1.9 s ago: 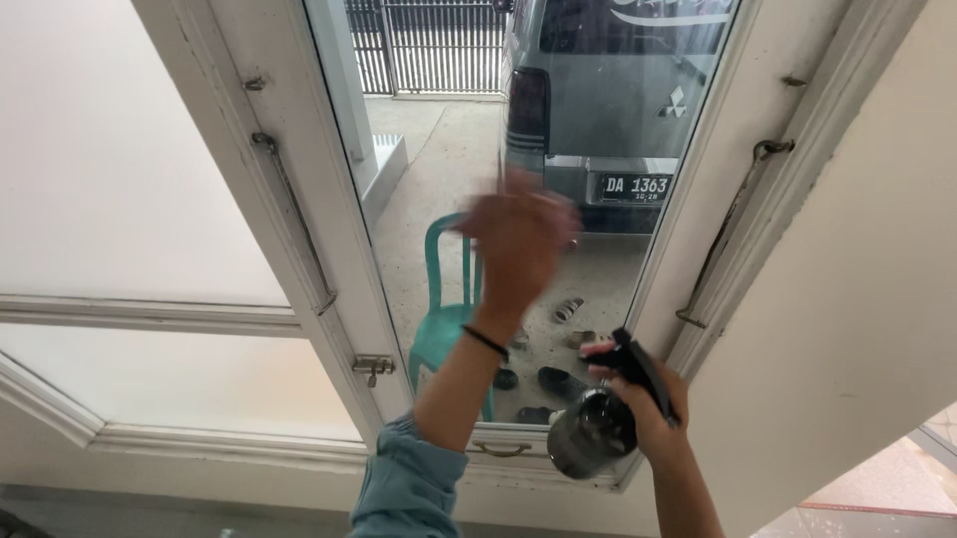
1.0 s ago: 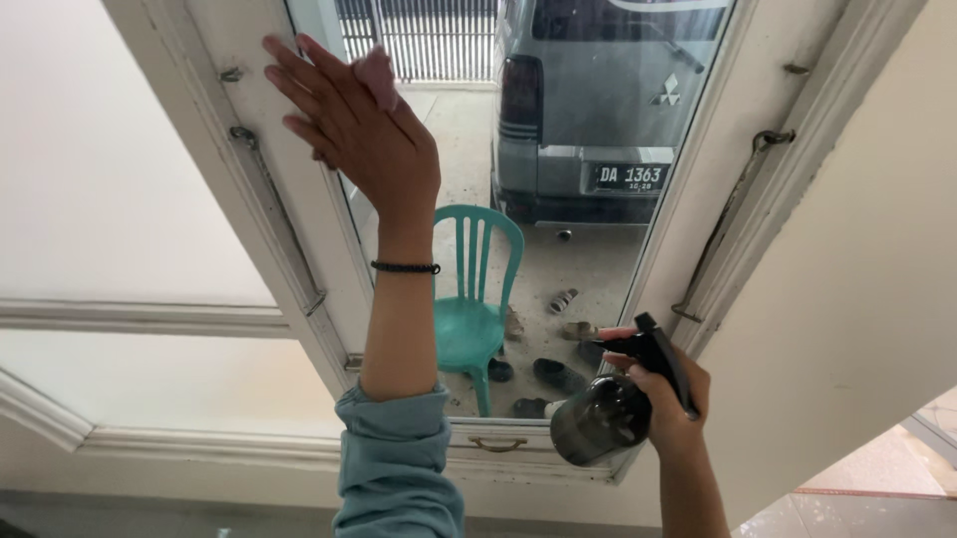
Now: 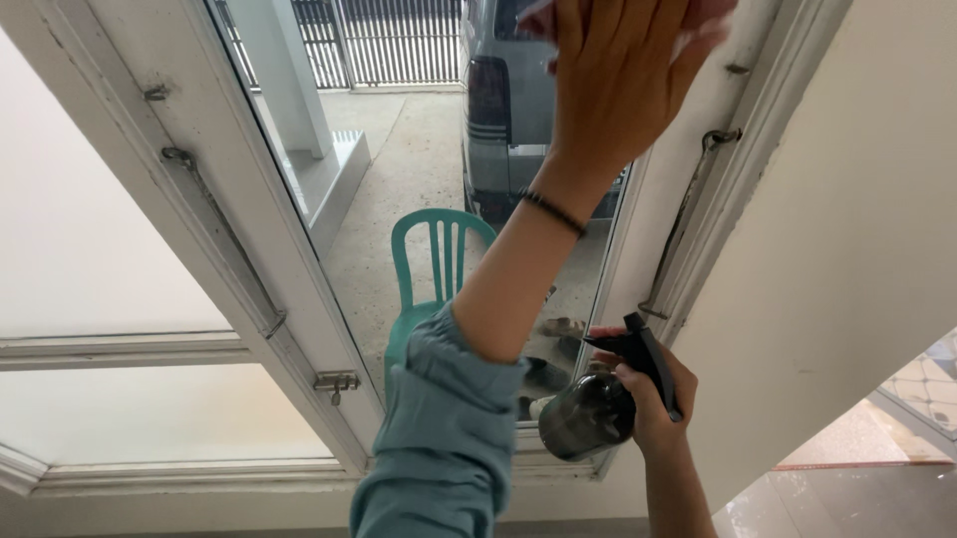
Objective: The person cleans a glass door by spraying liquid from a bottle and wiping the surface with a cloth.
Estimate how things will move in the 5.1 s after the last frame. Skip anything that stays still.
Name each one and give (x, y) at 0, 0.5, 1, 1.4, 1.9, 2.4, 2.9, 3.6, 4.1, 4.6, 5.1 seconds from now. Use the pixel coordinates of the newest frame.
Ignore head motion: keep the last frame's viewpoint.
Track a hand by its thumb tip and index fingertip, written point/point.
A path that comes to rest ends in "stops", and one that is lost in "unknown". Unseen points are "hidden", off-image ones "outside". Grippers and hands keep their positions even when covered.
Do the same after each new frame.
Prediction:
dark spray bottle: (598, 400) (594, 409) (591, 413) (579, 418) (563, 420) (555, 423) (574, 421) (596, 433) (598, 436) (596, 438) (583, 438)
pink cloth: (628, 21) (574, 264) (576, 279) (420, 204) (566, 297) (389, 242) (447, 301) (572, 322) (590, 239) (580, 311) (550, 333)
left hand: (703, 69)/outside (592, 272)/(612, 241) (595, 290)/(608, 258) (446, 217)/(414, 188) (573, 301)/(594, 278) (413, 251)/(387, 220) (463, 304)/(468, 282) (597, 338)/(602, 304) (615, 262)/(621, 223) (591, 317)/(605, 289) (556, 333)/(571, 311)
right hand: (629, 369)/(616, 328) (626, 376)/(616, 337) (620, 381)/(609, 343) (607, 385)/(597, 349) (588, 387)/(580, 351) (580, 388)/(571, 355) (600, 388)/(591, 356) (624, 407)/(614, 369) (627, 408)/(616, 370) (624, 410)/(613, 372) (612, 410)/(601, 373)

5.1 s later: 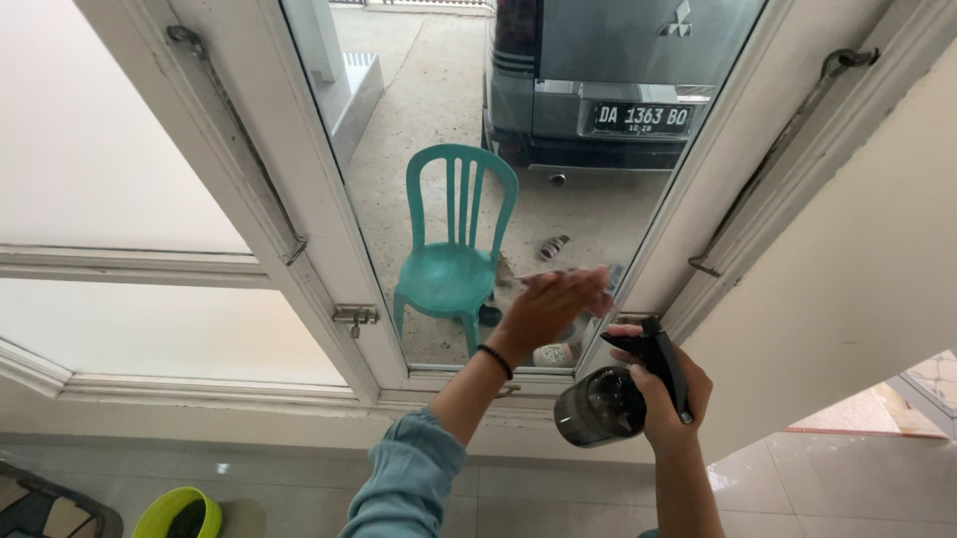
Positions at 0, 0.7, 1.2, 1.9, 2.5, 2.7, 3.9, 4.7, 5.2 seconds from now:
dark spray bottle: (610, 395) (616, 402) (595, 407) (610, 421) (562, 443) (558, 445) (570, 454) (617, 436) (607, 437)
pink cloth: (576, 287) (597, 277) (395, 283) (409, 300) (380, 356) (383, 360) (378, 325) (420, 266) (539, 328)
left hand: (582, 287)/(601, 264) (597, 281)/(600, 255) (417, 284)/(383, 268) (436, 302)/(429, 283) (357, 350)/(357, 334) (358, 353)/(363, 337) (386, 321)/(370, 317) (447, 265)/(417, 249) (561, 335)/(564, 306)
right hand: (643, 368)/(634, 329) (651, 373)/(643, 335) (622, 375)/(613, 339) (633, 386)/(621, 352) (559, 409)/(547, 384) (557, 413)/(545, 383) (583, 422)/(566, 396) (635, 403)/(621, 374) (631, 405)/(618, 374)

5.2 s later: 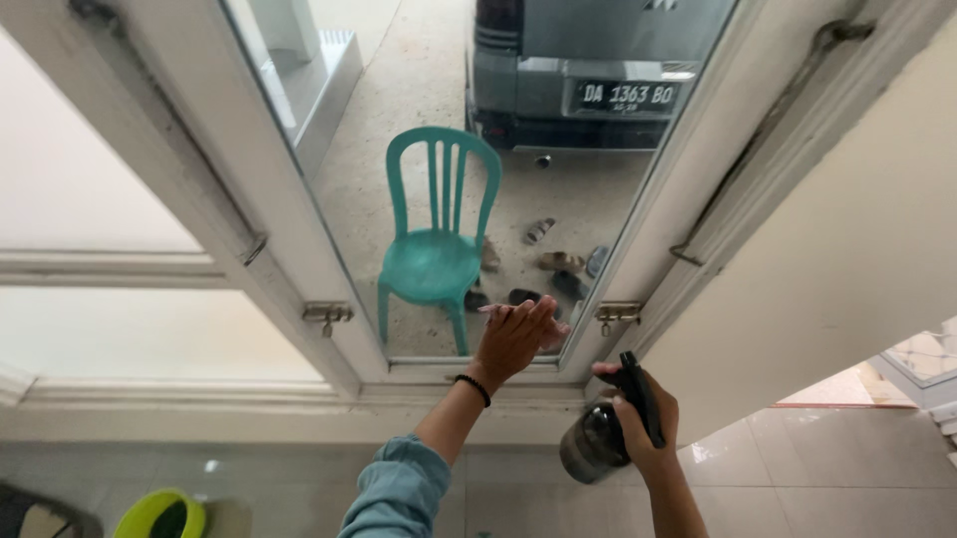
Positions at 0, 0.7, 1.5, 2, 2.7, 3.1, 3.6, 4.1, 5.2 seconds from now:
dark spray bottle: (601, 430) (623, 433) (624, 430) (626, 429) (623, 431) (612, 428) (568, 422) (595, 428) (570, 436)
pink cloth: (531, 318) (552, 335) (559, 331) (568, 327) (564, 368) (491, 372) (430, 358) (542, 358) (399, 321)
left hand: (555, 325)/(557, 296) (569, 349)/(579, 317) (561, 358)/(575, 344) (567, 330)/(588, 314) (571, 407)/(580, 368) (525, 386)/(488, 357) (462, 350)/(417, 340) (535, 381)/(558, 356) (452, 319)/(391, 311)
right hand: (625, 397)/(612, 366) (646, 403)/(633, 372) (644, 402)/(630, 371) (644, 403)/(630, 372) (640, 402)/(627, 372) (630, 400)/(617, 370) (583, 389)/(570, 363) (613, 395)/(598, 366) (584, 401)/(569, 376)

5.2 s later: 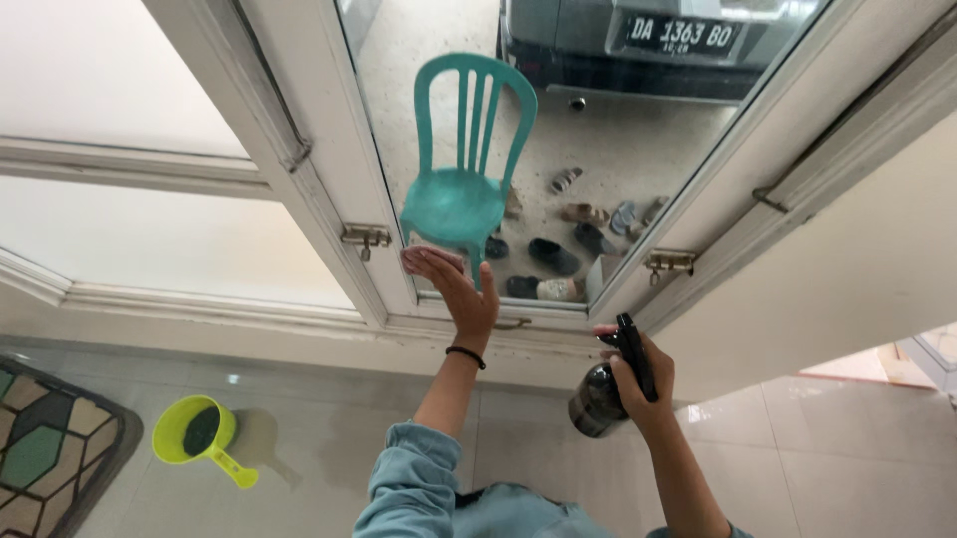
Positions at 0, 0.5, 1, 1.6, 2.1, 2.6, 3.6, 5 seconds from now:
dark spray bottle: (603, 387) (599, 389) (615, 388) (615, 393) (621, 394) (624, 386) (616, 392) (599, 395)
pink cloth: (432, 260) (445, 266) (493, 183) (457, 234) (588, 260) (588, 145) (447, 230) (405, 152)
left hand: (486, 263)/(424, 249) (482, 266)/(428, 257) (556, 220)/(514, 181) (490, 248)/(459, 221) (579, 279)/(604, 259) (599, 190)/(624, 159) (489, 248)/(468, 218) (452, 183)/(421, 143)
right hand: (621, 355)/(607, 328) (616, 358)/(604, 330) (634, 355)/(624, 325) (632, 362)/(620, 334) (643, 362)/(631, 334) (644, 355)/(633, 329) (637, 361)/(624, 334) (611, 360)/(597, 335)

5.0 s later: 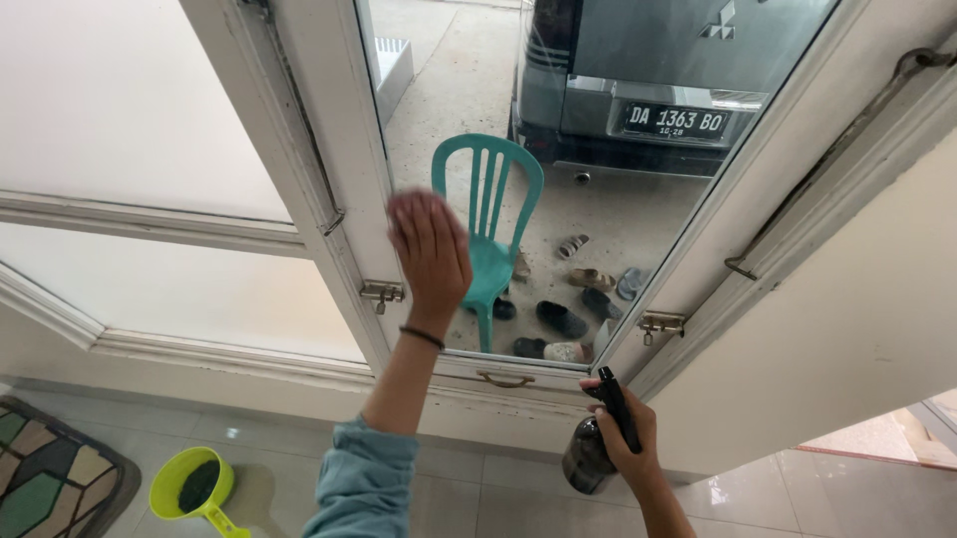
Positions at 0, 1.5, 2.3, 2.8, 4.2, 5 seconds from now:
dark spray bottle: (594, 442) (577, 439) (571, 436) (583, 436) (586, 428) (593, 427)
pink cloth: (419, 214) (446, 347) (453, 287) (437, 278) (509, 164) (605, 116)
left hand: (459, 241)/(433, 207) (474, 358)/(452, 334) (505, 314)/(461, 275) (505, 303)/(446, 270) (548, 211)/(539, 166) (612, 184)/(637, 144)
right hand: (605, 408)/(591, 383) (588, 404)/(576, 379) (582, 403)/(569, 376) (595, 403)/(582, 376) (596, 396)/(585, 369) (608, 396)/(596, 368)

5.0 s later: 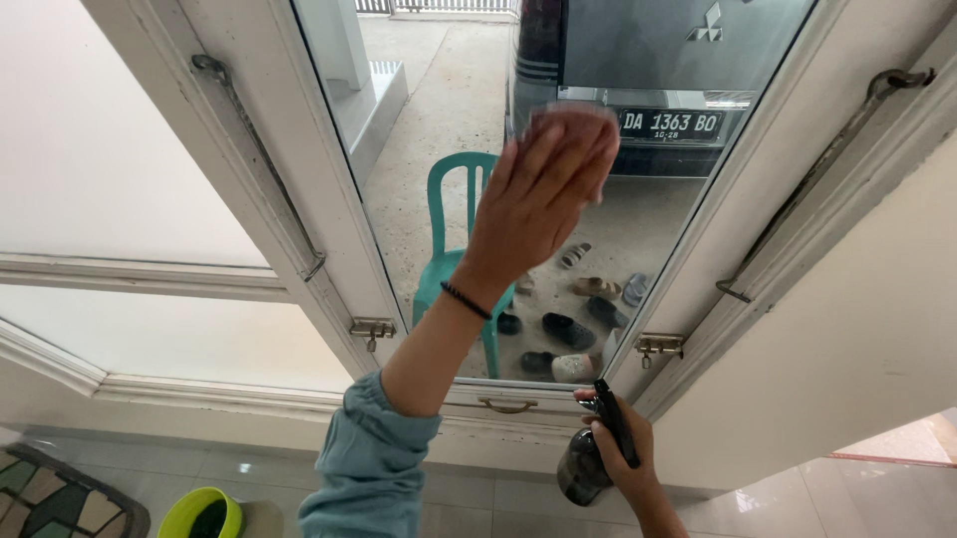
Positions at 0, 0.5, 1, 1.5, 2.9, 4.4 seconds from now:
dark spray bottle: (588, 454) (596, 463) (598, 459) (611, 473) (630, 473) (638, 480)
pink cloth: (571, 138) (531, 359) (632, 114) (581, 351) (582, 362) (589, 376)
left hand: (585, 205)/(606, 165) (523, 366)/(556, 355) (632, 194)/(664, 138) (562, 362)/(603, 351) (575, 388)/(599, 365) (589, 406)/(598, 371)
right hand: (602, 420)/(587, 391) (608, 429)/(594, 401) (613, 428)/(599, 398) (622, 438)/(607, 410) (643, 442)/(631, 412) (652, 452)/(642, 422)

